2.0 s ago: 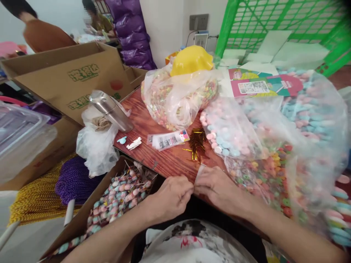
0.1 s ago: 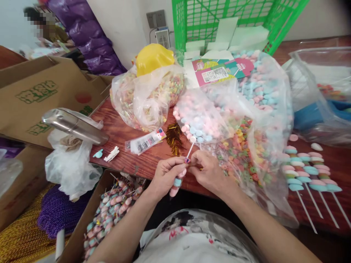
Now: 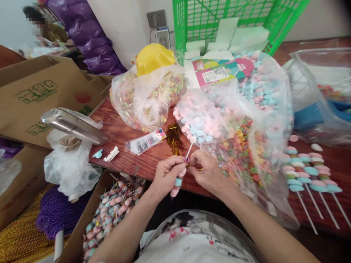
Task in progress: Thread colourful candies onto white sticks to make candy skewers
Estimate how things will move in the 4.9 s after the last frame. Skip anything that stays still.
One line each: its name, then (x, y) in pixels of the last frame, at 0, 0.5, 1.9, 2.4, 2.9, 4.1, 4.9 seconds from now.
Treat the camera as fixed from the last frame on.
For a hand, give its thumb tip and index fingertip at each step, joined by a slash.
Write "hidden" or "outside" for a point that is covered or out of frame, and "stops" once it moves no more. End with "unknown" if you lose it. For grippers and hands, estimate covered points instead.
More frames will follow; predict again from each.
wrapped pastel candy skewer: (179, 180) (171, 176) (190, 187) (188, 189) (194, 195) (211, 180) (183, 190)
gold twist tie: (188, 164) (179, 160) (193, 165) (189, 169) (204, 177) hidden (185, 184)
left hand: (186, 164)/(187, 166) (176, 156)/(176, 156) (197, 167)/(196, 179) (196, 170)/(193, 182) (209, 182)/(206, 188) (224, 187)/(220, 176) (189, 197)/(187, 175)
right hand: (193, 164)/(191, 166) (194, 164)/(187, 162) (203, 169)/(193, 167) (201, 174)/(195, 170) (207, 184)/(209, 187) (223, 192)/(218, 198) (189, 183)/(187, 191)

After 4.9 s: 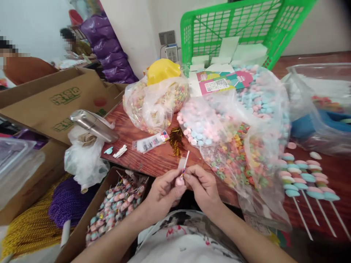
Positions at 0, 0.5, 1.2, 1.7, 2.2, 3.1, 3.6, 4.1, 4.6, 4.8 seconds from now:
pink, green and blue candy skewer: (322, 183) (322, 183) (322, 183) (340, 176) (287, 174) (202, 171) (189, 169) (191, 171) (195, 173) (190, 167)
clear printed candy sleeve: hidden hidden hidden (160, 134) (185, 164) (186, 170) (186, 170) (190, 173) (195, 176) (193, 167)
left hand: (184, 186)/(185, 170) (146, 165)/(147, 163) (157, 140)/(153, 142) (156, 137)/(155, 139) (177, 168)/(179, 172) (179, 170)/(176, 174) (181, 171)/(182, 163) (208, 193)/(204, 186) (198, 164)/(197, 154) (191, 161)/(191, 150)
right hand: (185, 175)/(184, 182) (204, 189)/(197, 191) unknown

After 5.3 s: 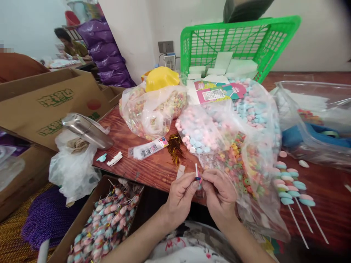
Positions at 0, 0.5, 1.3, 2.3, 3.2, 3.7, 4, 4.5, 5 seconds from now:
pink, green and blue candy skewer: (199, 188) (200, 202) hidden (175, 198) (187, 194) (195, 194) (198, 203) (205, 203) (205, 203)
clear printed candy sleeve: (199, 183) (200, 202) hidden (175, 198) (185, 197) (195, 194) (195, 204) (205, 203) (205, 203)
gold twist tie: hidden hidden hidden hidden (186, 177) (196, 180) (200, 184) (205, 186) (206, 186)
left hand: (198, 183)/(206, 185) (207, 187)/(206, 195) (195, 204)/(194, 210) (182, 188)/(183, 196) (193, 181)/(194, 192) (202, 187)/(200, 198) (210, 195)/(205, 203) (214, 196)/(213, 205) (214, 195)/(214, 204)
right hand: (205, 179)/(199, 180) (207, 180)/(205, 186) (202, 194)/(203, 205) (206, 180)/(205, 184) (198, 185)/(197, 183) (202, 191)/(203, 193) (206, 198)/(212, 204) (213, 202)/(212, 204) (212, 200)/(211, 199)

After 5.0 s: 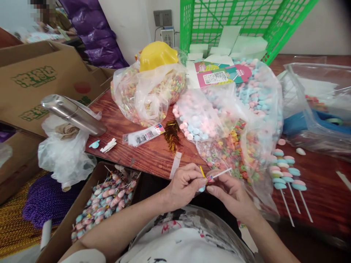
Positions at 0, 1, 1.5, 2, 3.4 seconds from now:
pink, green and blue candy skewer: (200, 188) (201, 192) (186, 208) (187, 203) hidden
clear printed candy sleeve: (200, 188) (201, 192) (183, 208) (185, 201) hidden
gold twist tie: (202, 172) (207, 176) (210, 198) (204, 217) hidden
left hand: (210, 181)/(209, 190) (214, 187)/(206, 196) (214, 221)/(203, 215) (201, 218)/(201, 210) (130, 182)/(131, 186)
right hand: (208, 186)/(206, 185) (207, 188)/(213, 193) (221, 220)/(207, 216) (207, 208)/(205, 214) (198, 182)/(198, 190)

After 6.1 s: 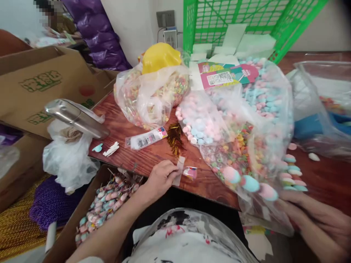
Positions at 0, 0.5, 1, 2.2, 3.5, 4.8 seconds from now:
pink and blue candy skewer: hidden (218, 179) (209, 179) hidden (203, 181) (208, 178)
clear printed candy sleeve: (187, 172) (186, 170) (187, 173) hidden (199, 176) (202, 176)
left hand: (178, 171)/(181, 173) (176, 169)/(177, 172) (179, 171)/(181, 175) (212, 199)/(206, 195) (200, 166)/(203, 170) (199, 171)/(203, 164)

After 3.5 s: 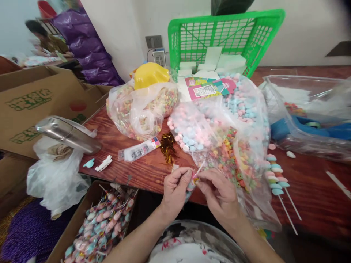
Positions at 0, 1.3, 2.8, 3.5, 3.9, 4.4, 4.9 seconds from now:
pink and blue candy skewer: (191, 184) (194, 183) (182, 204) (170, 210) (181, 209) (142, 199) (160, 197)
clear printed candy sleeve: (191, 182) (194, 182) (182, 204) (170, 210) (181, 209) (142, 199) (160, 197)
left hand: (192, 172)/(195, 176) (192, 177)/(195, 170) (198, 184)/(191, 192) (190, 193)/(185, 206) (192, 221)/(184, 228) (151, 179)/(153, 182) (167, 179)/(168, 188)
right hand: (204, 186)/(196, 180) (204, 178)/(202, 186) (209, 184)/(194, 182) (201, 191)/(188, 187) (195, 206)/(193, 216) (179, 168)/(178, 173) (182, 179)/(178, 182)

